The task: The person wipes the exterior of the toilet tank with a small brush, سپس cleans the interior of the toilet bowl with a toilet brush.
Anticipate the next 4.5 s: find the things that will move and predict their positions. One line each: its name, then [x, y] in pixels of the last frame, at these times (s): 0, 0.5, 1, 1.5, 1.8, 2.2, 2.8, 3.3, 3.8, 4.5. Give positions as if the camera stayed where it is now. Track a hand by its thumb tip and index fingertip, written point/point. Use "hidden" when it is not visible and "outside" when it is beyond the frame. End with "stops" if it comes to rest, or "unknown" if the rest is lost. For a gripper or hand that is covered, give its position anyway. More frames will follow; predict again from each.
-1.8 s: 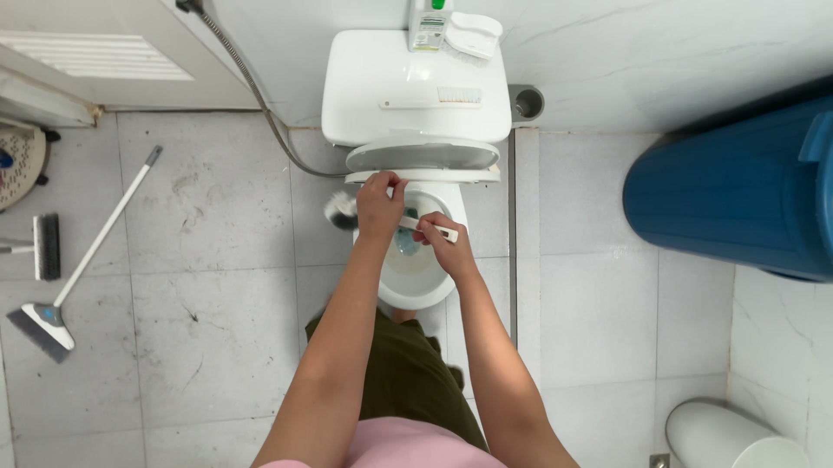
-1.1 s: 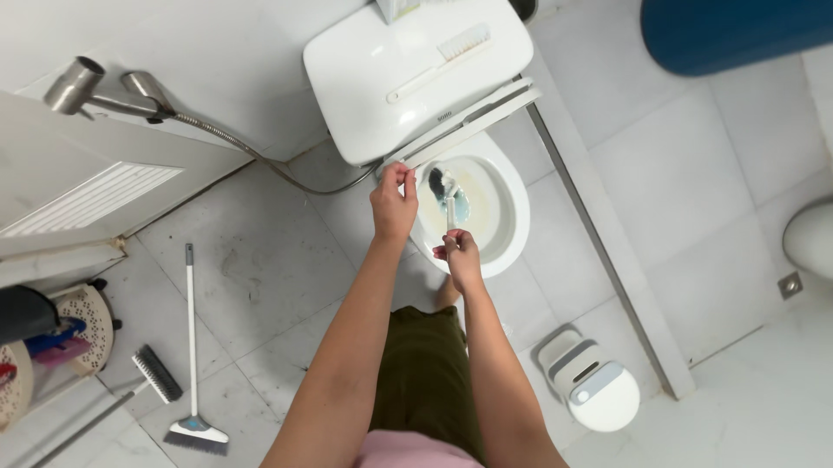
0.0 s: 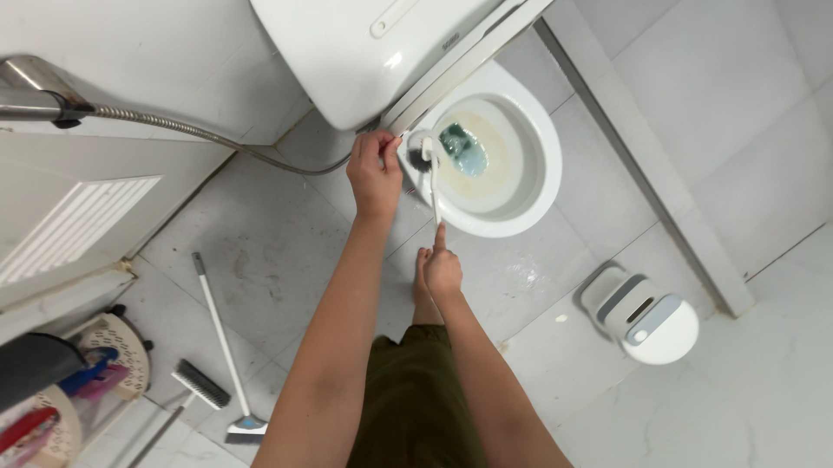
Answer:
white toilet brush with dark bristles: [435, 198] [425, 196] [417, 203] [432, 219] [432, 230] [398, 219] [404, 214] [429, 225] [443, 246] [475, 257]
white toilet seat: [471, 64] [449, 83] [445, 81] [450, 78] [445, 85] [446, 83] [438, 93] [430, 95] [458, 113] [483, 133]
left hand: [394, 137]/[389, 140] [399, 142]/[394, 147] [395, 140]/[395, 150] [397, 146]/[398, 153] [396, 143]/[398, 148] [400, 141]/[399, 150] [400, 142]/[402, 153] [398, 148]/[401, 154] [416, 160]/[421, 170] [440, 186]/[442, 194]
right hand: [427, 252]/[445, 220] [419, 262]/[430, 227] [415, 267]/[424, 230] [412, 269]/[430, 251] [411, 275]/[426, 250] [404, 278]/[403, 246] [407, 269]/[410, 245] [416, 272]/[426, 251] [424, 285]/[443, 273] [454, 306]/[467, 283]

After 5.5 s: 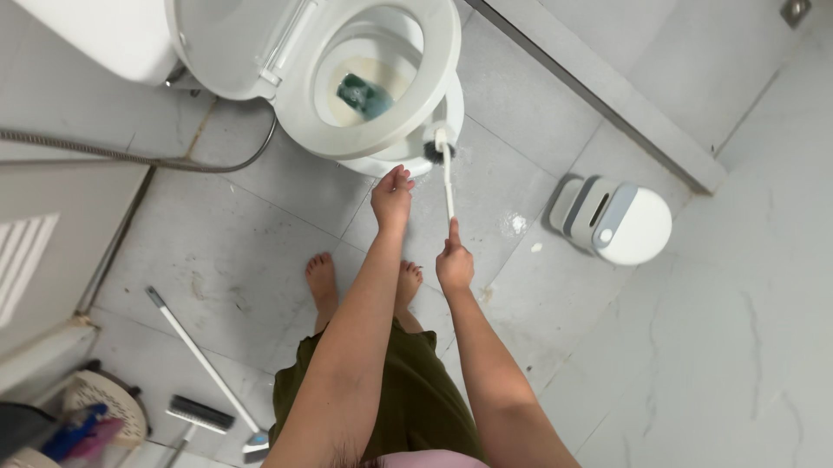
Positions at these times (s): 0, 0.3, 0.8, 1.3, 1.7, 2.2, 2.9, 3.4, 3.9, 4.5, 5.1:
white toilet brush with dark bristles: [449, 190] [452, 151] [410, 92] [383, 78] [360, 106] [386, 128] [363, 133] [370, 144] [376, 153] [410, 155] [427, 140]
white toilet seat: [368, 72] [363, 67] [324, 45] [294, 27] [272, 7] [277, 4] [289, 6] [286, 14] [301, 24] stops
left hand: [402, 174]/[403, 170] [406, 156]/[403, 149] [309, 122]/[333, 114] [251, 96]/[283, 108] [231, 73]/[270, 97] [237, 67]/[273, 89] [253, 69]/[286, 91] [250, 74]/[287, 97] [274, 88]/[309, 108] [280, 94]/[319, 112] [276, 97]/[320, 110]
right hand: [448, 245]/[453, 221] [455, 208]/[459, 179] [420, 139]/[420, 112] [406, 132]/[393, 102] [401, 131]/[385, 105] [403, 150]/[407, 139] [381, 135]/[383, 142] [383, 156]/[385, 161] [394, 166]/[393, 164] [436, 175]/[431, 158] [453, 150]/[445, 146]

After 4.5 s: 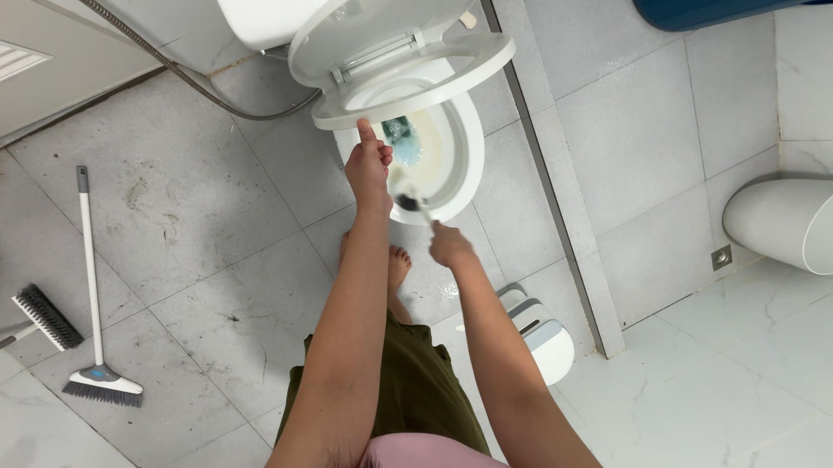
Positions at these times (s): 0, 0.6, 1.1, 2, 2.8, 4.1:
white toilet brush with dark bristles: [423, 211] [446, 211] [463, 164] [463, 147] [447, 151] [462, 174]
left hand: [361, 121]/[382, 151] [358, 124]/[385, 152] [350, 130]/[378, 153] [350, 135]/[378, 153] stops
right hand: [436, 243]/[438, 223] [464, 235]/[457, 223] [477, 186]/[483, 188] [475, 173]/[473, 161] [461, 181]/[456, 165] [475, 208]/[478, 200]

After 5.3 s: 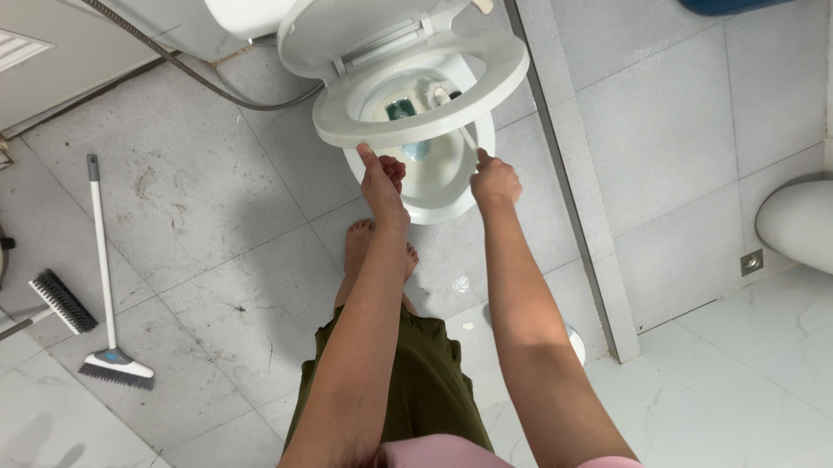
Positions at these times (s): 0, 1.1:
white toilet brush with dark bristles: [467, 137] [394, 206]
left hand: [359, 148]/[390, 167] [369, 151]/[372, 173]
right hand: [480, 176]/[481, 166] [404, 251]/[409, 224]

